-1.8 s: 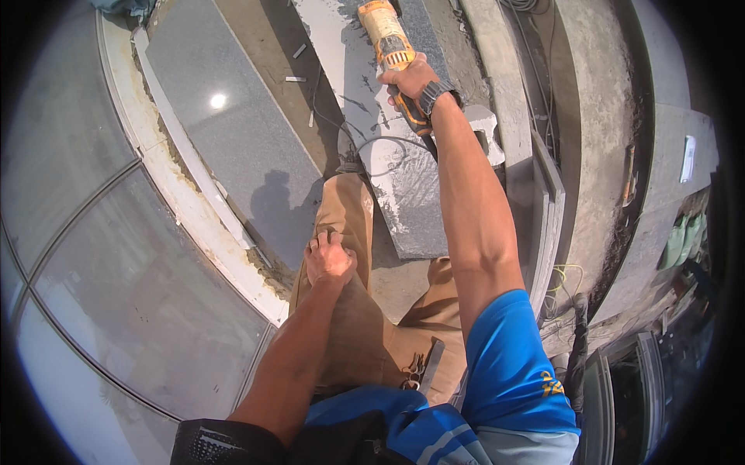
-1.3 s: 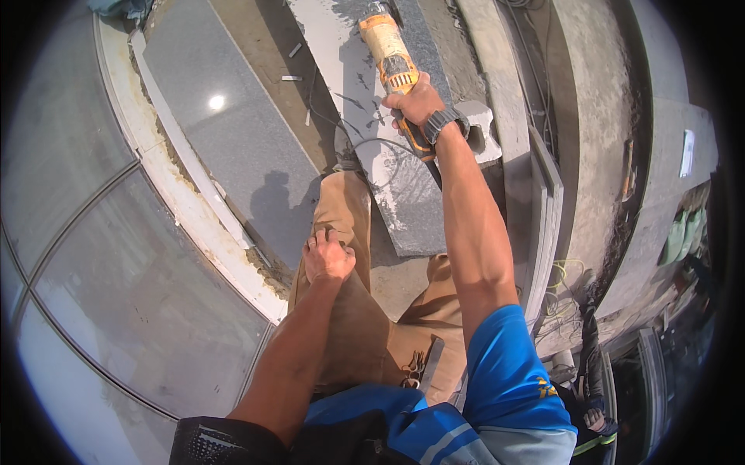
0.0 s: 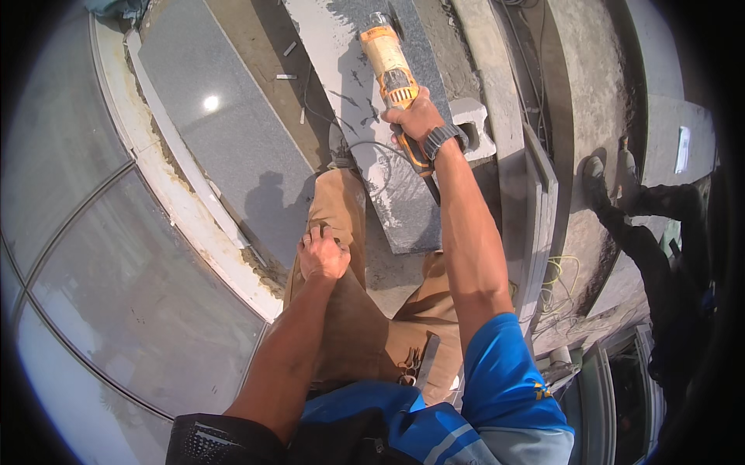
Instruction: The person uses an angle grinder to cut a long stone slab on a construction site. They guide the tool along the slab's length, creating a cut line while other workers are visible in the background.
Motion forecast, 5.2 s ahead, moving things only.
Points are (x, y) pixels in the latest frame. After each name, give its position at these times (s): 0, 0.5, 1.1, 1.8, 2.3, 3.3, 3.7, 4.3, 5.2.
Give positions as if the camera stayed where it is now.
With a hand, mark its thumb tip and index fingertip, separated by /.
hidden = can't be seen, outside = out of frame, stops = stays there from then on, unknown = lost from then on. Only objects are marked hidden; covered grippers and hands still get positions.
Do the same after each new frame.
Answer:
yellow corded angle grinder: (397, 86) (385, 54) (390, 68) (394, 84) (383, 51) (395, 90) (398, 97) (391, 76) (382, 65)
left hand: (340, 246)/(327, 233) (339, 245)/(325, 233) (339, 245)/(326, 232) (338, 245)/(326, 232) (338, 246)/(325, 234) (336, 248)/(324, 235) (336, 247)/(324, 234) (335, 246)/(323, 233) (324, 190)/(308, 178)
right hand: (383, 115)/(408, 96) (369, 81)/(400, 65) (375, 96)/(404, 79) (379, 113)/(407, 95) (366, 79)/(399, 64) (380, 120)/(408, 100) (386, 129)/(410, 108) (375, 104)/(404, 87) (369, 94)/(398, 77)

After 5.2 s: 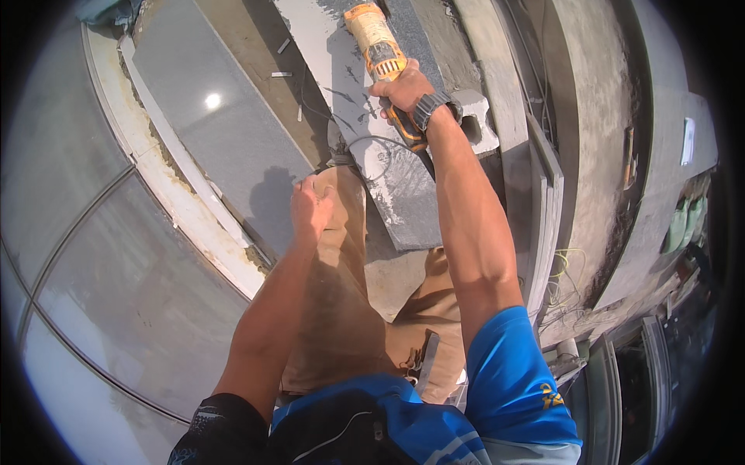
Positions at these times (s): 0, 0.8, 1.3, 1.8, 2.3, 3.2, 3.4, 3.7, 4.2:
yellow corded angle grinder: (384, 59) (399, 87) (390, 66) (391, 64) (402, 93) (387, 59) (393, 72) (401, 89) (404, 97)
left hand: (328, 188)/(311, 176) (373, 19)/(380, 33) outside/(372, 13) (368, 1)/(374, 15) (376, 23)/(381, 36) outside/(372, 14) (373, 7)/(376, 22) (376, 21)/(379, 35) (376, 28)/(378, 41)
right hand: (371, 89)/(400, 71) (386, 117)/(412, 98) (375, 95)/(404, 79) (375, 95)/(404, 75) (387, 122)/(414, 96) (375, 91)/(404, 70) (379, 104)/(408, 81) (387, 121)/(414, 93) (390, 130)/(417, 101)

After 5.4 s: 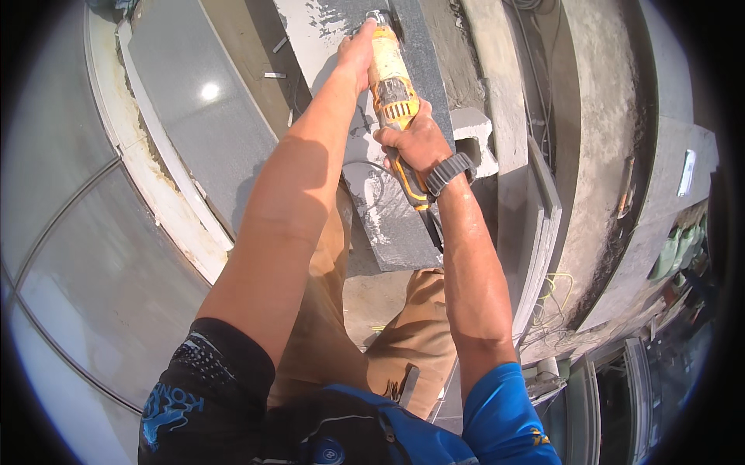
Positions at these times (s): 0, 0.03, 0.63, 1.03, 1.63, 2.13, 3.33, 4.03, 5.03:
yellow corded angle grinder: (395, 99) (394, 97) (387, 73) (393, 95) (400, 117) (396, 99) (400, 116) (405, 129) (397, 101)
left hand: (368, 20)/(378, 35) (367, 18)/(382, 34) (363, 2)/(379, 18) (365, 17)/(383, 33) (381, 35)/(367, 48) (375, 21)/(363, 34) (379, 33)/(369, 45) (384, 44)/(372, 56) (378, 22)/(364, 35)
right hand: (376, 134)/(406, 105) (376, 132)/(406, 104) (369, 108)/(401, 85) (376, 130)/(407, 102) (384, 153)/(412, 124) (378, 134)/(409, 107) (384, 152)/(414, 122) (389, 166)/(418, 134) (379, 136)/(408, 110)

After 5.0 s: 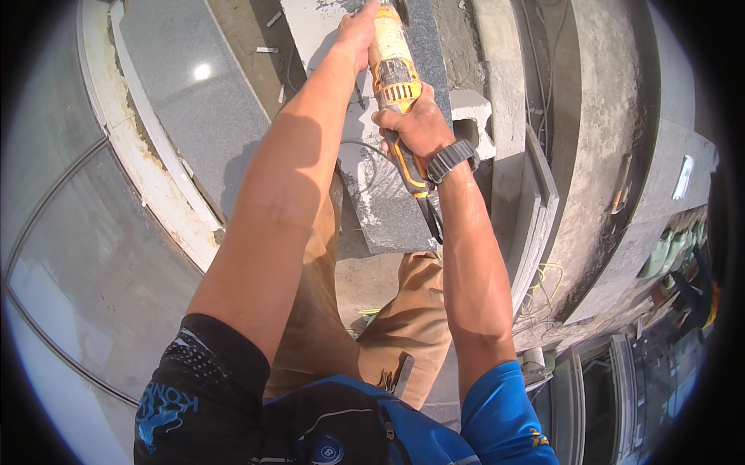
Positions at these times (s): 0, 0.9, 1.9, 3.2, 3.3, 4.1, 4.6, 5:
yellow corded angle grinder: (396, 81) (399, 98) (395, 82) (402, 116) (402, 113) (393, 76) (398, 98) (402, 114)
left hand: (380, 1)/(364, 15) (378, 13)/(376, 29) (378, 2)/(378, 18) (384, 29)/(372, 41) (380, 26)/(381, 40) outside/(385, 14) (372, 17)/(387, 32) (375, 28)/(387, 41)
right hand: (375, 116)/(407, 92) (380, 134)/(411, 106) (376, 117)/(410, 93) (385, 155)/(414, 122) (383, 150)/(414, 119) (373, 110)/(405, 86) (378, 135)/(410, 107) (381, 152)/(414, 120)

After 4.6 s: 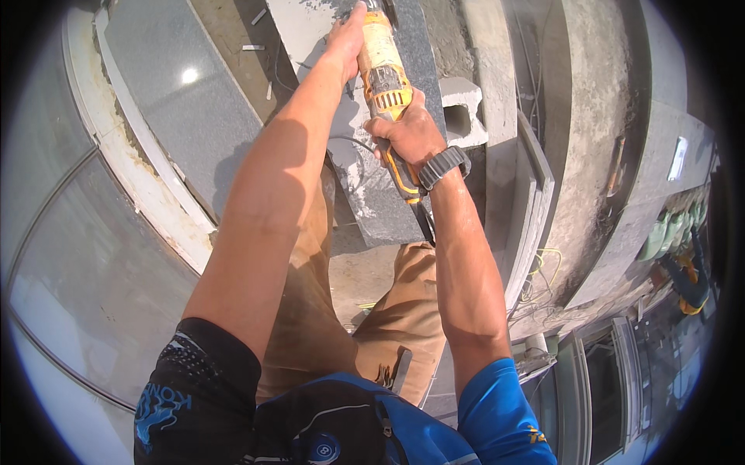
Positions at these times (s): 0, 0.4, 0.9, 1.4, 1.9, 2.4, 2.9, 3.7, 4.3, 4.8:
yellow corded angle grinder: (387, 88) (391, 103) (395, 113) (393, 105) (386, 85) (385, 79) (393, 109) (397, 124) (392, 101) (383, 76)
left hand: (357, 8)/(372, 23) (360, 19)/(373, 32) (373, 26)/(357, 40) (371, 19)/(354, 32) unknown
right hand: (368, 125)/(399, 96) (372, 142)/(404, 109) (377, 152)/(406, 118) (376, 143)/(404, 112) (367, 121)/(398, 94) (367, 115)/(398, 89) (375, 147)/(404, 115) (379, 163)/(408, 128) (374, 140)/(403, 109) (367, 112)/(396, 86)

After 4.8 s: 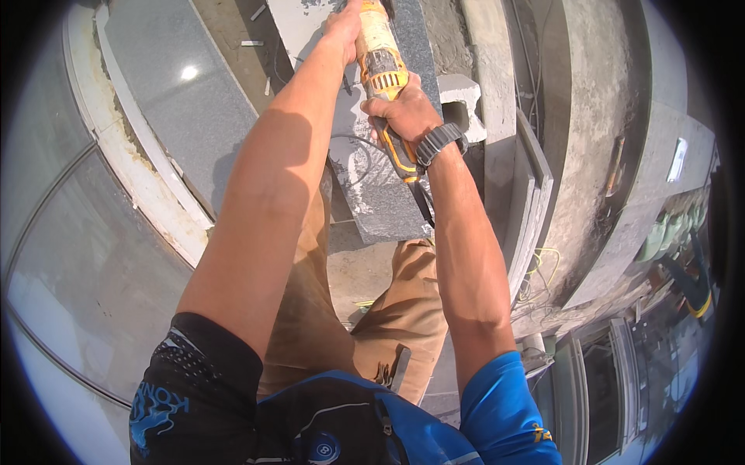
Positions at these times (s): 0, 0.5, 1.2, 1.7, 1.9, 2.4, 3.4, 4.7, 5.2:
yellow corded angle grinder: (382, 71) (386, 88) (394, 118) (396, 125) (395, 125) (389, 103) (387, 98) (392, 124) (387, 104)
left hand: outside/(377, 11) (391, 30)/(387, 35) (400, 61)/(388, 61) (403, 70)/(379, 69) (400, 65)/(390, 67) (394, 44)/(387, 48) (391, 37)/(389, 44) (401, 68)/(381, 66) (392, 44)/(381, 48)
right hand: (365, 106)/(394, 81) (369, 122)/(399, 94) (375, 154)/(403, 123) (378, 164)/(404, 131) (376, 162)/(403, 130) (370, 140)/(399, 111) (369, 135)/(398, 109) (375, 164)/(405, 133) (368, 140)/(398, 110)

